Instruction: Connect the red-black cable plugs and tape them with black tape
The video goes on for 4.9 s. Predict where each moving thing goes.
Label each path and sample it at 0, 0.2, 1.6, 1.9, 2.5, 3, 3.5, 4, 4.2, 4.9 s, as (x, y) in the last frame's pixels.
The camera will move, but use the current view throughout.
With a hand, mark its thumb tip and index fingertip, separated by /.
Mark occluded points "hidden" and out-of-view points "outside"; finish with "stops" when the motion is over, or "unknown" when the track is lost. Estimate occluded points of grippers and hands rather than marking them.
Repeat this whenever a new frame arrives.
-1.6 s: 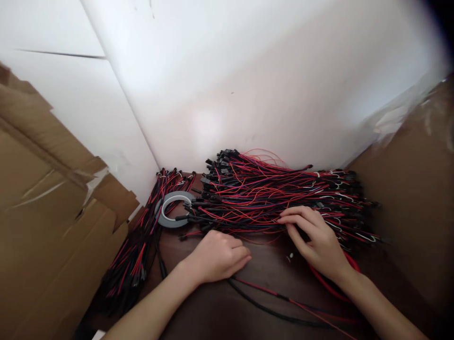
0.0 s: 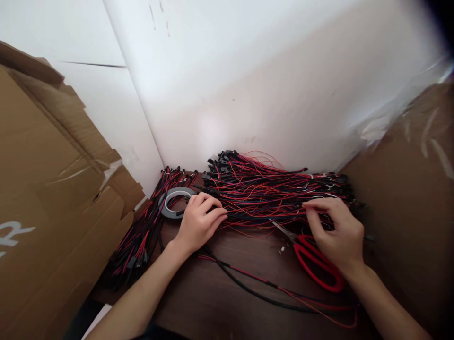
red, blue and black wire harness: hidden (266, 212) (274, 212) (282, 209) (307, 197) (344, 222) (372, 236) (397, 235) (412, 236) (449, 243)
red-black cable with plugs: (255, 228) (255, 228) (255, 228) (255, 228) (255, 228) (255, 228) (255, 228) (255, 228) (266, 240) (299, 140)
left hand: (227, 214)/(227, 213) (225, 211)/(226, 210) (232, 220)/(229, 202) (226, 214)/(227, 202) (216, 203)/(218, 194) (229, 220)/(235, 205) (240, 245)/(239, 226) (239, 231)/(237, 233) (243, 231)/(241, 232) (287, 146)/(282, 146)
right hand: (308, 209)/(302, 209) (303, 213)/(297, 211) (319, 211)/(312, 215) (332, 212)/(321, 214) (358, 207)/(356, 216) (357, 205)/(359, 219) (355, 206)/(354, 213) (370, 200)/(369, 207) (378, 197)/(373, 204) (392, 196)/(383, 202)

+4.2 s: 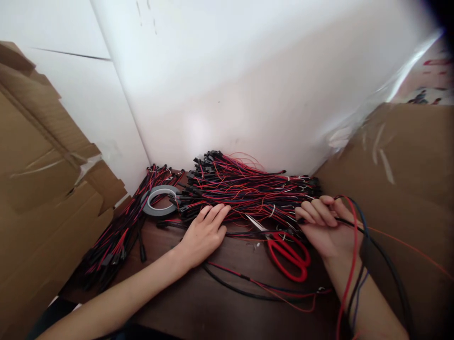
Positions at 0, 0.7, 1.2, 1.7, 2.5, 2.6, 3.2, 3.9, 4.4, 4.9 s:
red, blue and black wire harness: (357, 231) (380, 237) (322, 250) (262, 269) (266, 271) (270, 269) (261, 240) (231, 225) (231, 217) (234, 219)
red-black cable with plugs: (236, 235) (266, 146) hidden hidden hidden hidden hidden hidden hidden hidden
red-handled scissors: (281, 249) (281, 249) (281, 249) (277, 250) (283, 262) (275, 262) stops
left hand: (223, 230)/(221, 230) (263, 151)/(260, 150) (234, 218)/(245, 192) (230, 205)/(243, 187) (232, 214)/(246, 188) (233, 210)/(246, 187) (239, 292)/(249, 255) (209, 220)/(214, 221) (201, 213)/(203, 212) (200, 215)/(201, 209)
right hand: (334, 199)/(331, 205) (343, 197)/(337, 203) (298, 207)/(284, 214) (259, 230)/(261, 230) (256, 231)/(257, 237) (259, 226)/(260, 235) (309, 195)/(298, 205) (252, 233)/(247, 227) (255, 228)/(250, 221) (260, 228)/(256, 224)

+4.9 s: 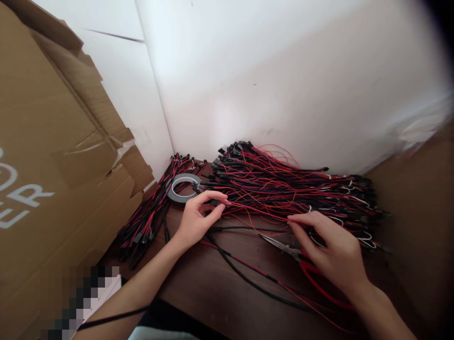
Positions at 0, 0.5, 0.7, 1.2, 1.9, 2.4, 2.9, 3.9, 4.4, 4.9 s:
red, blue and black wire harness: (262, 213) (268, 210) (270, 209) (268, 225) (266, 231) (265, 234) (257, 237) (254, 233) (260, 227) (254, 225)
left hand: (226, 205)/(227, 198) (226, 204)/(224, 200) (215, 200)/(212, 195) (215, 200)/(214, 196) (217, 200)/(215, 197) (222, 201)/(220, 196) (232, 209)/(227, 205) (229, 204)/(223, 202) (229, 205)/(223, 203) (233, 208)/(227, 205)
right hand: (292, 226)/(288, 221) (302, 221)/(298, 217) (315, 214)/(311, 211) (298, 233)/(292, 225) (304, 230)/(307, 243) (306, 233)/(327, 255) (277, 243)/(268, 242) (261, 242)/(258, 237) (273, 230)/(270, 234) (266, 232)/(252, 228)

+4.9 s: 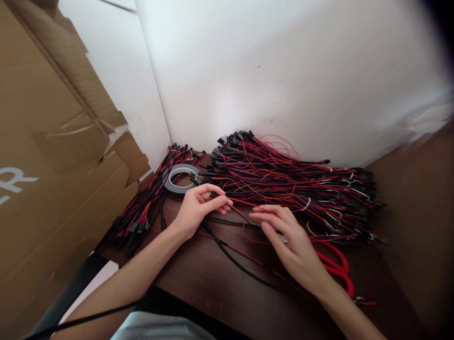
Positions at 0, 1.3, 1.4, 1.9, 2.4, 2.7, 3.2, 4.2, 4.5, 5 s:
red, blue and black wire harness: (252, 216) (257, 216) (259, 220) (262, 227) (235, 208) (236, 209) (238, 213) (241, 210) stops
left hand: (230, 199)/(224, 196) (231, 199)/(227, 197) (231, 198)/(226, 197) (236, 204)/(230, 202) (234, 204)/(231, 202) (232, 210)/(236, 210) (228, 209)/(233, 207) (227, 202)/(225, 194) (224, 195)/(217, 189) (224, 194)/(216, 188)
right hand: (263, 223)/(249, 219) (266, 215)/(265, 233) (273, 220)/(275, 236) (289, 234)/(289, 240) (230, 209)/(226, 208) (233, 210)/(230, 213) (238, 214)/(239, 222) (241, 210)/(241, 211) (244, 212)/(243, 212) (246, 208)/(242, 211)

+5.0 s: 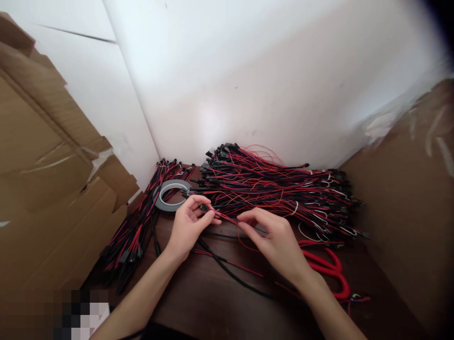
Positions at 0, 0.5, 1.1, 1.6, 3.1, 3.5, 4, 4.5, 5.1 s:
left hand: (219, 211)/(210, 205) (220, 213)/(211, 207) (222, 214)/(212, 207) (220, 212)/(211, 207) (212, 205)/(211, 205) (212, 204)/(210, 204) (211, 204)/(209, 203) (206, 202)/(205, 201) (214, 210)/(206, 199)
right hand: (242, 222)/(239, 226) (239, 226)/(239, 230) (240, 225)/(241, 226) (248, 222)/(246, 226) (245, 226)/(245, 228) (247, 224)/(246, 229) (244, 223)/(245, 227) (244, 225)/(248, 235) (247, 224)/(252, 234)

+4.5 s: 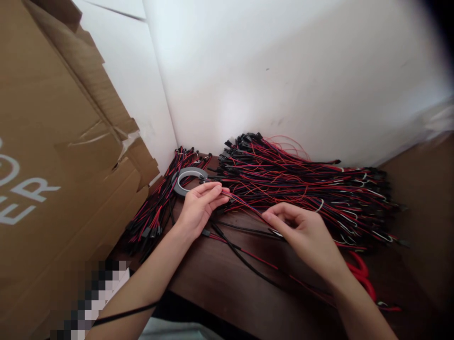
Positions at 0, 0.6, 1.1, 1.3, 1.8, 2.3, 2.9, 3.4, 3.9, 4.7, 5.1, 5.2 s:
red, blue and black wire harness: (257, 212) (258, 216) (258, 212) (252, 214) (247, 211) (253, 210) (248, 218) (249, 214) (252, 216) (263, 217) stops
left hand: (224, 187)/(222, 186) (232, 195)/(224, 184) (235, 197)/(226, 193) (238, 201)/(231, 199) (237, 202)/(231, 200) (235, 203)/(247, 199) (244, 211)/(248, 218) (244, 208)/(247, 215) (246, 213)/(251, 218) (246, 209)/(252, 214) (240, 204)/(245, 208) (240, 204)/(245, 208)
right hand: (262, 213)/(264, 223) (264, 213)/(268, 223) (265, 212)/(267, 215) (259, 207)/(256, 203) (250, 215)/(249, 217) (259, 208)/(258, 216) (249, 218)/(254, 227) (253, 213)/(253, 222) (258, 212)/(258, 221) (276, 211)/(275, 217) stops

